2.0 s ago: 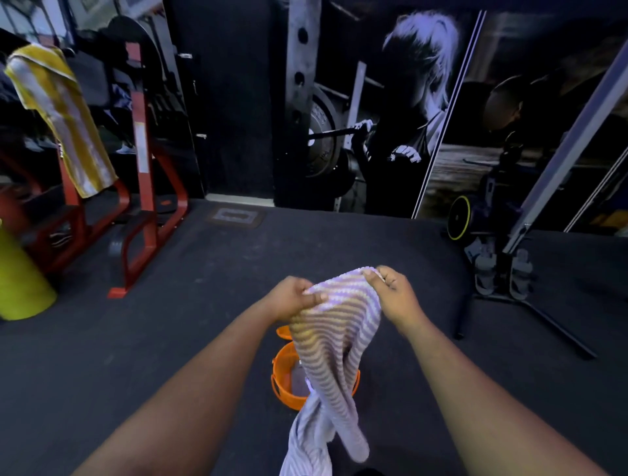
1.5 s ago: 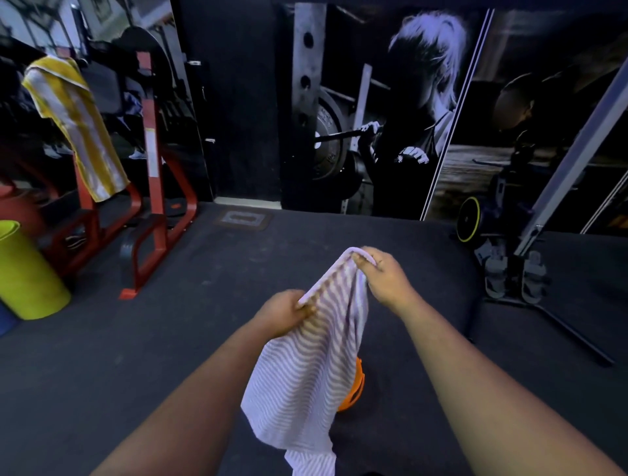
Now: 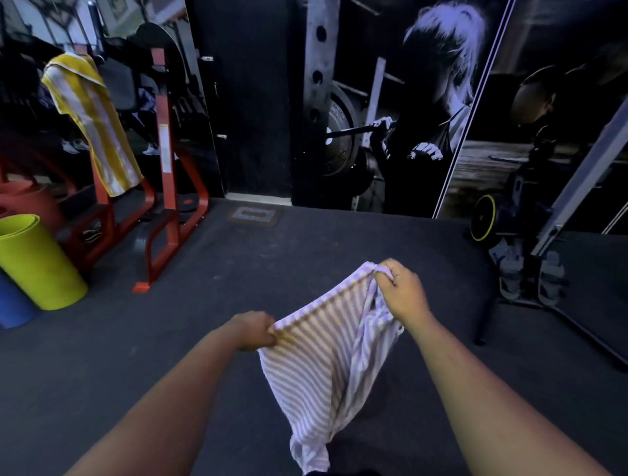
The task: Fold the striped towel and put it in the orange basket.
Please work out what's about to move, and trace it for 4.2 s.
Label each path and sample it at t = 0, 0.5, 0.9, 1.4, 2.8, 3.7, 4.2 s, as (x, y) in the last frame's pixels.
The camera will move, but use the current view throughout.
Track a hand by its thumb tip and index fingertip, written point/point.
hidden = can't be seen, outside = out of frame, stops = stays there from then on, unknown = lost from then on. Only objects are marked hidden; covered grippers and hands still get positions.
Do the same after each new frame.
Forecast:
lavender and white striped towel: (327, 358) (325, 375) (322, 357) (317, 372) (305, 345) (343, 305) (345, 302)
left hand: (274, 338)/(268, 337) (326, 300)/(309, 298) (277, 287)/(274, 296) (307, 286)/(312, 291) (281, 248)/(269, 259) (289, 250)/(290, 237) (307, 227)/(309, 234)
right hand: (381, 275)/(382, 283) (326, 308)/(329, 298) (353, 289)/(359, 292) (333, 278)/(343, 295) (379, 319)/(387, 318) (387, 242)/(392, 237) (402, 226)/(408, 213)

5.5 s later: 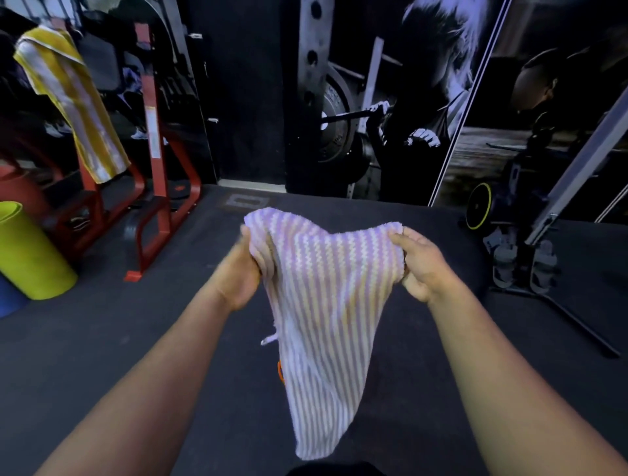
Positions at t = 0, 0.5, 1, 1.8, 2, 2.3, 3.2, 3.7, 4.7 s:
lavender and white striped towel: (325, 314) (310, 300) (334, 317) (311, 333) (326, 345) (321, 320) (324, 320) (319, 329) (319, 325)
left hand: (282, 257)/(292, 260) (294, 243)/(297, 239) (281, 246)/(287, 252) (285, 273)/(278, 273) (265, 260)/(264, 261) (263, 250)/(262, 261) (253, 248)/(253, 257) (255, 259)/(254, 270) (252, 264)/(246, 245)
right hand: (387, 234)/(380, 237) (358, 274)/(353, 276) (417, 229)/(406, 232) (376, 273)/(372, 271) (394, 257)/(390, 259) (383, 274)/(380, 275) (399, 271)/(399, 271) (395, 278)/(393, 287) (405, 262)/(403, 264)

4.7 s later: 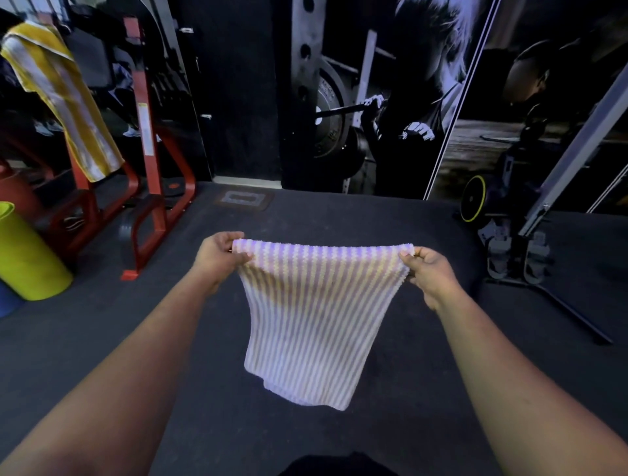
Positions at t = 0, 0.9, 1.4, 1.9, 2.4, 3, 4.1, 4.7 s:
lavender and white striped towel: (317, 316) (318, 269) (333, 287) (321, 307) (310, 300) (315, 296) (311, 296) (314, 310)
left hand: (249, 258)/(243, 240) (236, 198)/(240, 202) (271, 273)/(270, 264) (258, 270)/(259, 270) (251, 248)/(247, 256) (251, 261)/(244, 249) (249, 260)/(250, 266) (243, 271)/(242, 266)
right hand: (401, 253)/(399, 255) (378, 255)/(384, 242) (390, 227)/(383, 229) (378, 261)/(380, 263) (385, 257)/(389, 260) (389, 257)/(390, 250) (371, 292)/(369, 279) (377, 283)/(375, 274)

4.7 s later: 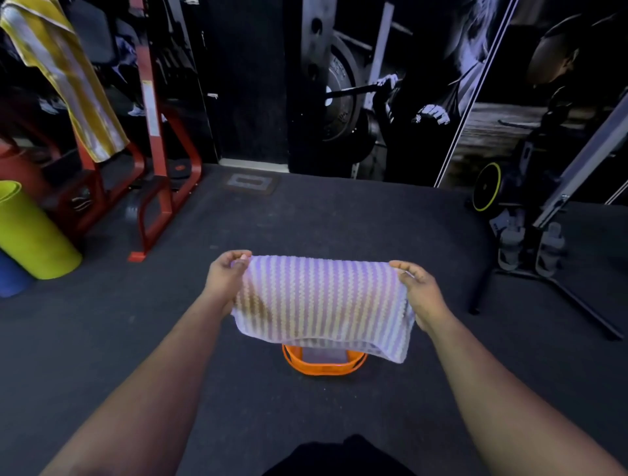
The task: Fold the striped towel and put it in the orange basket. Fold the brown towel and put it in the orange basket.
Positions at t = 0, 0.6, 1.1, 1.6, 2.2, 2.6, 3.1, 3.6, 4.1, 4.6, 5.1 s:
lavender and white striped towel: (324, 302) (317, 313) (335, 330) (326, 337) (326, 356) (325, 361) (322, 363) (322, 363) (322, 363) hidden hidden
left hand: (250, 260)/(249, 254) (263, 299)/(261, 288) (305, 309)/(308, 294) (304, 324)/(308, 321) (319, 345)/(313, 336) (322, 350)/(314, 338) (322, 348)/(314, 337) (316, 317)/(300, 312) (257, 300)/(219, 306) outside unknown
right hand: (390, 276)/(388, 266) (367, 314)/(370, 294) (374, 323)/(365, 305) (351, 330)/(347, 327) (330, 341)/(335, 334) (328, 347)/(335, 337) (328, 346)/(336, 338) (324, 315)/(330, 308) (264, 292)/(255, 274) (19, 459)/outside unknown

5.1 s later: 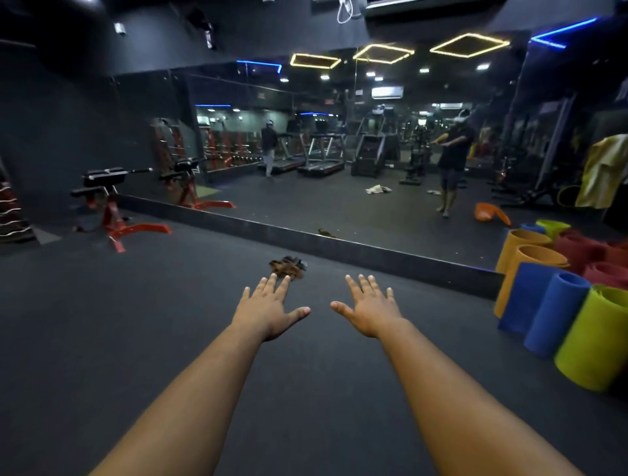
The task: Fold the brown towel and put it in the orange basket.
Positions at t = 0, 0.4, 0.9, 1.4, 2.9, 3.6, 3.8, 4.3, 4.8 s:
brown towel: (284, 269) (284, 269) (284, 269) (284, 269) (284, 269) (281, 269) (282, 273) (281, 264) (281, 228)
left hand: (309, 306)/(286, 272) (305, 254)/(286, 233) (281, 223)/(267, 210) (276, 204)/(267, 195) (275, 217)/(269, 219) (273, 262)/(269, 262) (273, 266)/(269, 266) (274, 255)/(270, 256) (276, 217)/(274, 218)
right hand: (333, 301)/(350, 273) (319, 252)/(330, 234) (294, 223)/(304, 212) (288, 204)/(296, 197) (282, 220)/(287, 221) (284, 262)/(286, 263) (283, 266)/(286, 266) (285, 256)/(286, 258) (286, 219)/(287, 221)

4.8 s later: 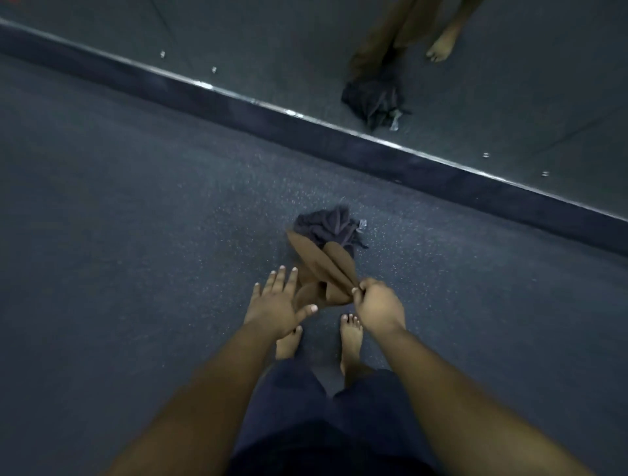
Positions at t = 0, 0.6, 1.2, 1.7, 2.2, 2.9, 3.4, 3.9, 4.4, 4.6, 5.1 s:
brown towel: (324, 273) (411, 391) outside outside outside outside outside outside hidden hidden hidden
left hand: (315, 303)/(292, 265) (380, 415)/(403, 345) outside outside unknown
right hand: (358, 288)/(361, 294) (477, 463)/(473, 463) outside outside unknown

